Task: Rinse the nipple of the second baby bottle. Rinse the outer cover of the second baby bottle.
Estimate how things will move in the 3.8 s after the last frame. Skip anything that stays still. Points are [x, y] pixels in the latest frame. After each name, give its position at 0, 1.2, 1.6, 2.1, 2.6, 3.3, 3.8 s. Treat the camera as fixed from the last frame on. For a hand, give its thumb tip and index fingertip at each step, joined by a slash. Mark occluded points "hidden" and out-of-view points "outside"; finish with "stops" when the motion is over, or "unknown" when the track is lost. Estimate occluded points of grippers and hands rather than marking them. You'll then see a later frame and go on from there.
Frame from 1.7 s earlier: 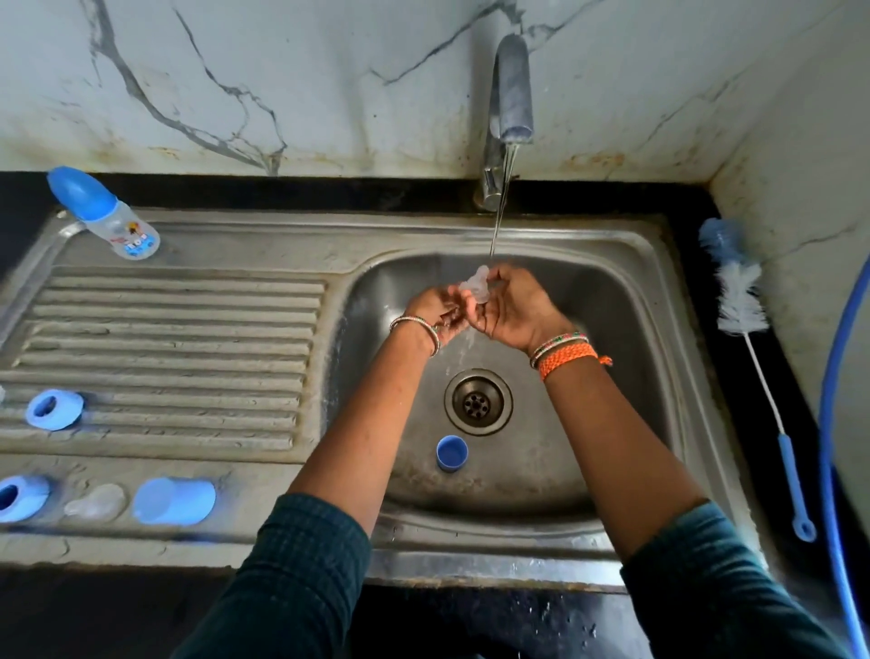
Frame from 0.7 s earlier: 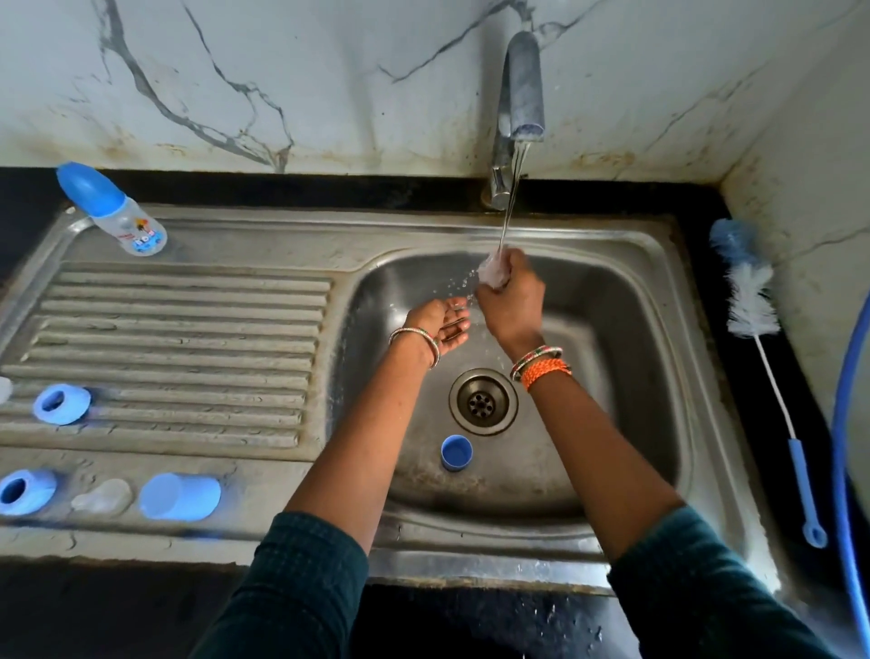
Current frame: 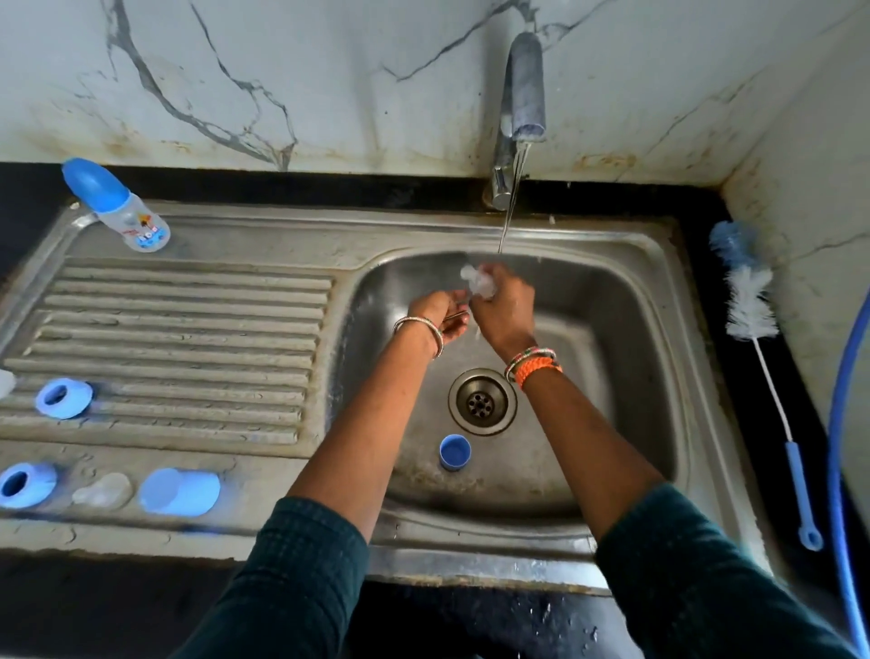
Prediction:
clear silicone nipple: [478, 281] [480, 294] [492, 283] [421, 330] [122, 385] [145, 401] [145, 401]
left hand: [453, 311]/[467, 300] [454, 321]/[469, 307] [449, 315]/[466, 302] [337, 339]/[346, 333] [21, 385]/[43, 367] [255, 326]/[268, 321] [425, 380]/[442, 378]
right hand: [479, 289]/[481, 268] [472, 301]/[491, 283] [490, 279]/[506, 263] [427, 342]/[420, 319] [121, 389]/[113, 371] [368, 351]/[357, 338] [451, 458]/[445, 434]

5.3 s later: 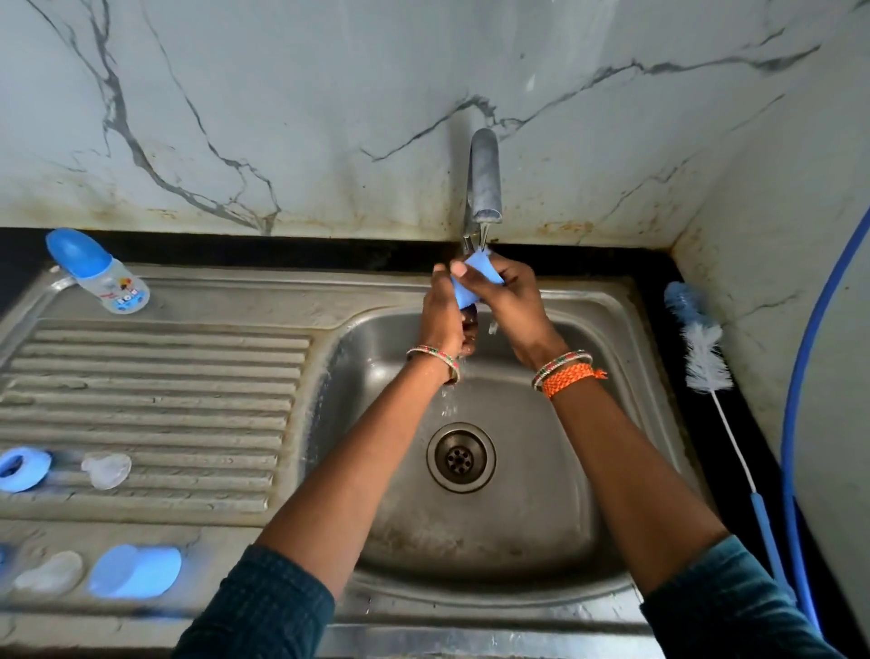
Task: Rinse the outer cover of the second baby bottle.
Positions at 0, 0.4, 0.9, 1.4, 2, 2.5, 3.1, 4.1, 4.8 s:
light blue flat-topped bottle cover: [474, 277] [460, 283] [471, 276] [474, 276] [474, 272] [475, 289] [466, 297] [463, 299] [454, 347]
left hand: [437, 264]/[473, 296] [467, 279]/[459, 282] [439, 255]/[452, 280] [464, 280]/[470, 301] [469, 285]/[472, 301] [471, 278]/[479, 304] [461, 288]/[463, 307] [453, 281]/[470, 286] [410, 345]/[421, 347]
right hand: [458, 269]/[458, 282] [470, 251]/[458, 276] [470, 243]/[462, 274] [441, 273]/[477, 253] [455, 240]/[465, 267] [494, 282]/[492, 269] [482, 324]/[470, 284] [459, 272]/[459, 293] [443, 358]/[450, 351]

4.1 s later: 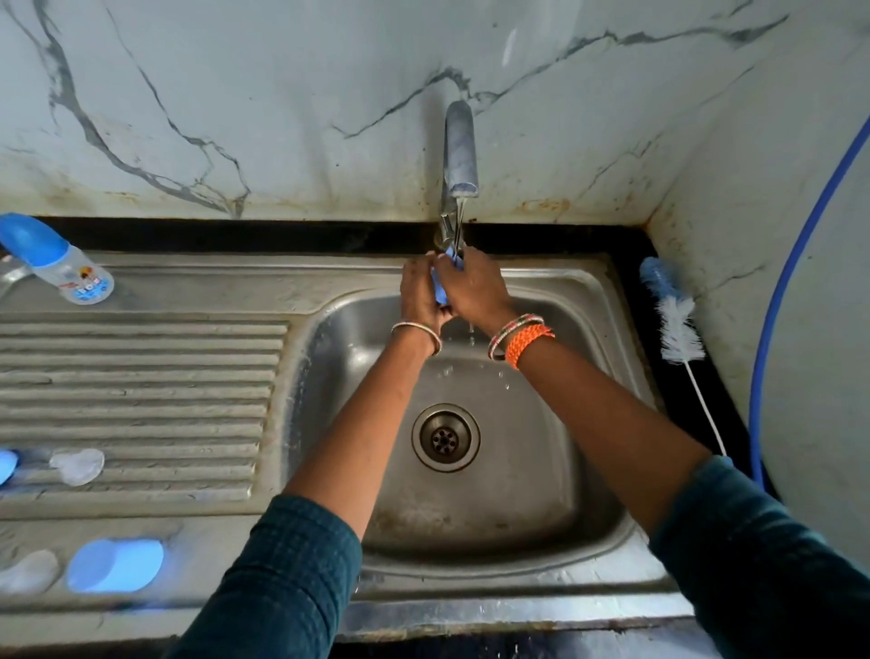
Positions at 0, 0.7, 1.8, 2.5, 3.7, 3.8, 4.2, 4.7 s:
light blue flat-topped bottle cover: [443, 279] [436, 328] [445, 276] [433, 294] [441, 295] [441, 297] [428, 321] [445, 327]
left hand: [432, 260]/[449, 265] [391, 327]/[402, 328] [422, 280]/[450, 283] [421, 312]/[426, 303] [398, 330]/[412, 330] [406, 331]/[418, 330] [405, 329]/[417, 328] [390, 332]/[409, 324]
right hand: [438, 251]/[438, 272] [425, 339]/[432, 331] [418, 273]/[448, 277] [430, 310]/[427, 271] [431, 307]/[453, 265] [428, 307]/[454, 265] [422, 311]/[435, 295] [435, 329]/[451, 289]

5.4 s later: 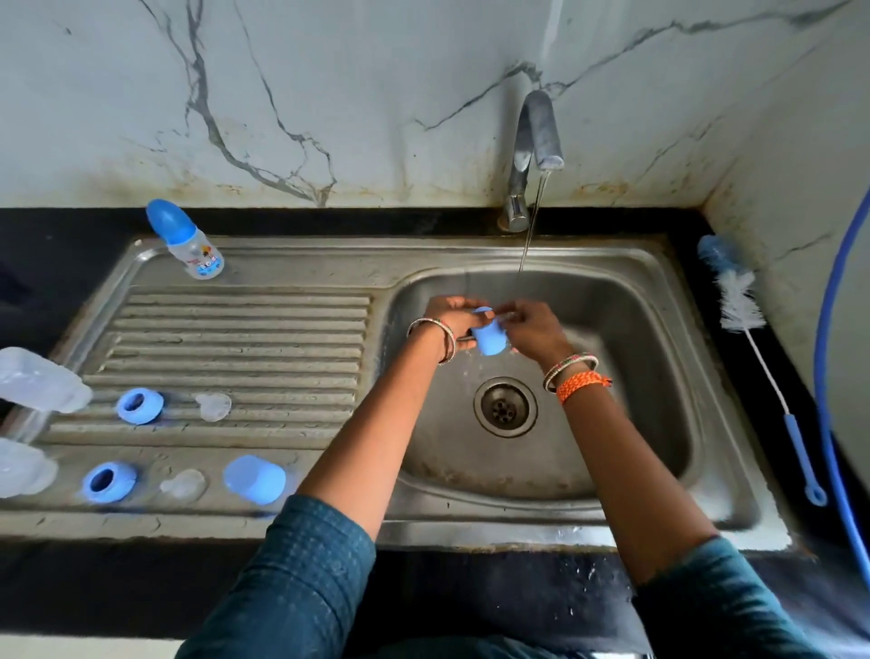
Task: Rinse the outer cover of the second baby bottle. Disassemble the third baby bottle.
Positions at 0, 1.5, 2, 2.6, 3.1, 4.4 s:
light blue flat-topped bottle cover: [488, 333] [270, 395] stops
blue dome-shaped bottle cover: [169, 219] [169, 219] [169, 219] [169, 219] [169, 219] [144, 211]
left hand: [493, 319]/[491, 308] [263, 274]/[267, 265] [528, 297]/[531, 290] [510, 264]/[518, 258] [478, 384]/[474, 358] [195, 238]/[174, 219]
right hand: [506, 326]/[496, 315] [413, 299]/[418, 281] [503, 220]/[515, 213] [547, 226]/[549, 212] [501, 406]/[514, 389] [153, 222]/[152, 195]

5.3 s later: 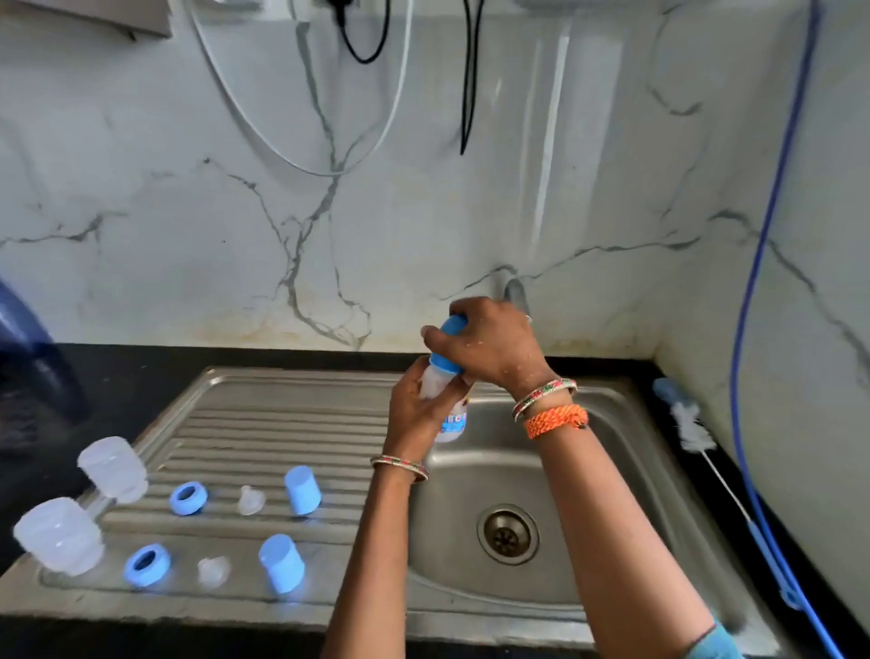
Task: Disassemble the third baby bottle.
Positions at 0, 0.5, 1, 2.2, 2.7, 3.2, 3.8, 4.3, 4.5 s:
clear baby bottle with cartoon print: [446, 402] [453, 403] [440, 409] [485, 398] [484, 386] [474, 371] [452, 381] [446, 460] [444, 549]
blue dome-shaped bottle cover: [451, 334] [475, 322] [503, 382] [564, 576] stops
blue screw ring with clear nipple: [444, 363] [465, 349] [438, 365] [506, 373] [502, 326] [505, 325] [481, 337] [469, 425] [456, 518]
left hand: [476, 376]/[460, 367] [452, 350]/[500, 369] [443, 370]/[456, 382] [501, 403]/[473, 360] [497, 367]/[507, 366] [456, 357]/[491, 388] [436, 364]/[467, 386] [434, 421]/[430, 429] [416, 440]/[415, 443]
right hand: [427, 326]/[451, 331] [448, 292]/[462, 317] [489, 381]/[514, 366] [470, 347]/[486, 382] [473, 318]/[493, 338] [482, 312]/[503, 336] [454, 349]/[465, 340] [461, 439]/[457, 433] [454, 531]/[448, 525]

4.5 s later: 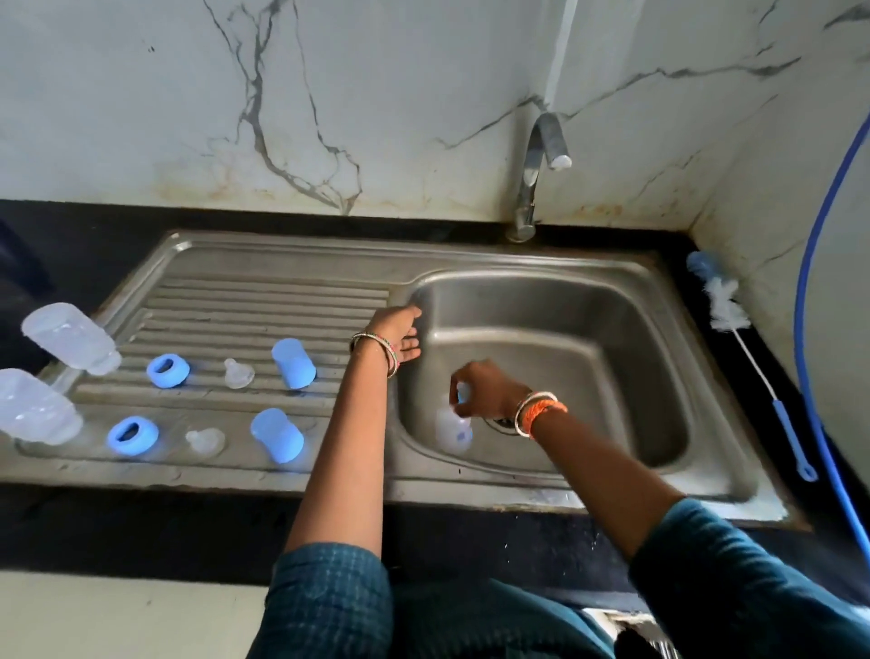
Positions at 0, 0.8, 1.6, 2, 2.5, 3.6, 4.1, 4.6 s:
blue screw ring with clear nipple: [464, 394] [485, 349] [466, 145] [505, 154] [461, 146] [468, 144] [475, 146] [475, 150]
left hand: [422, 314]/[420, 318] [462, 325]/[463, 328] [475, 143]/[486, 135] [504, 156]/[521, 141] [474, 134]/[478, 140] [463, 165]/[469, 113] [470, 166]/[479, 126] [482, 139]/[483, 141]
right hand: [461, 407]/[455, 401] [474, 366]/[471, 365] [475, 140]/[471, 113] [506, 157]/[535, 119] [496, 144]/[476, 124] [470, 146]/[473, 122] [467, 146]/[482, 119] [484, 143]/[476, 126]

